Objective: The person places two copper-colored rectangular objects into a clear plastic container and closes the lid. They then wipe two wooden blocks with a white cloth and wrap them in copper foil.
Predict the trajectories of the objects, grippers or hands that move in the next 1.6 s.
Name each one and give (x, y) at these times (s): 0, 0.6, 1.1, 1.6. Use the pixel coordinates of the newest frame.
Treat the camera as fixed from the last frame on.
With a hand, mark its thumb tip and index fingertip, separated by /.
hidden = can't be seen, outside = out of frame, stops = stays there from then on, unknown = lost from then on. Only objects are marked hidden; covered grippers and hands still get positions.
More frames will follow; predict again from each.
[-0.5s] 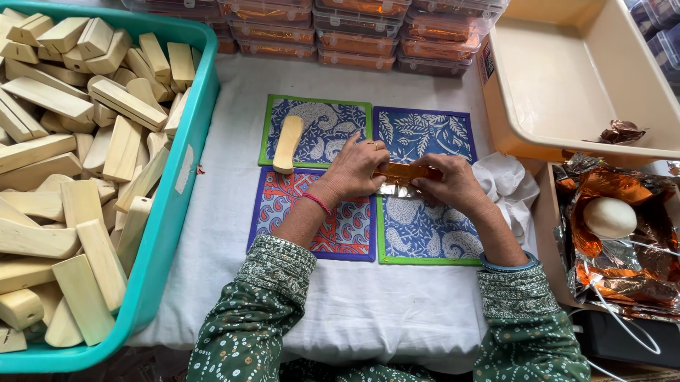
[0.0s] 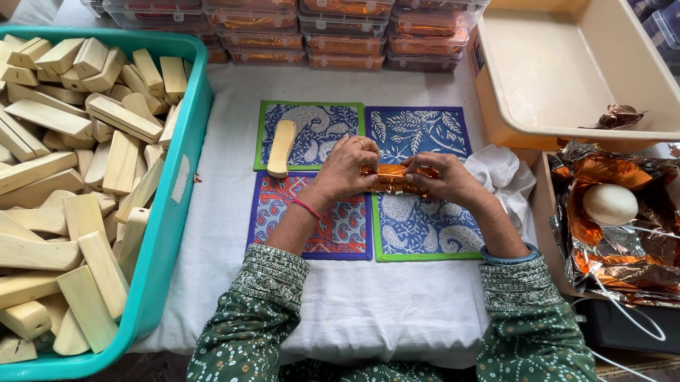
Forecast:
wooden block wrapped in copper foil: (395, 176) (393, 185) (366, 192) (291, 208)
left hand: (375, 177)/(372, 172) (377, 186)/(371, 175) (352, 200)/(346, 182) (271, 191)/(259, 166)
right hand: (407, 181)/(404, 170) (403, 197)/(401, 176) (384, 203)/(378, 188) (315, 211)/(309, 196)

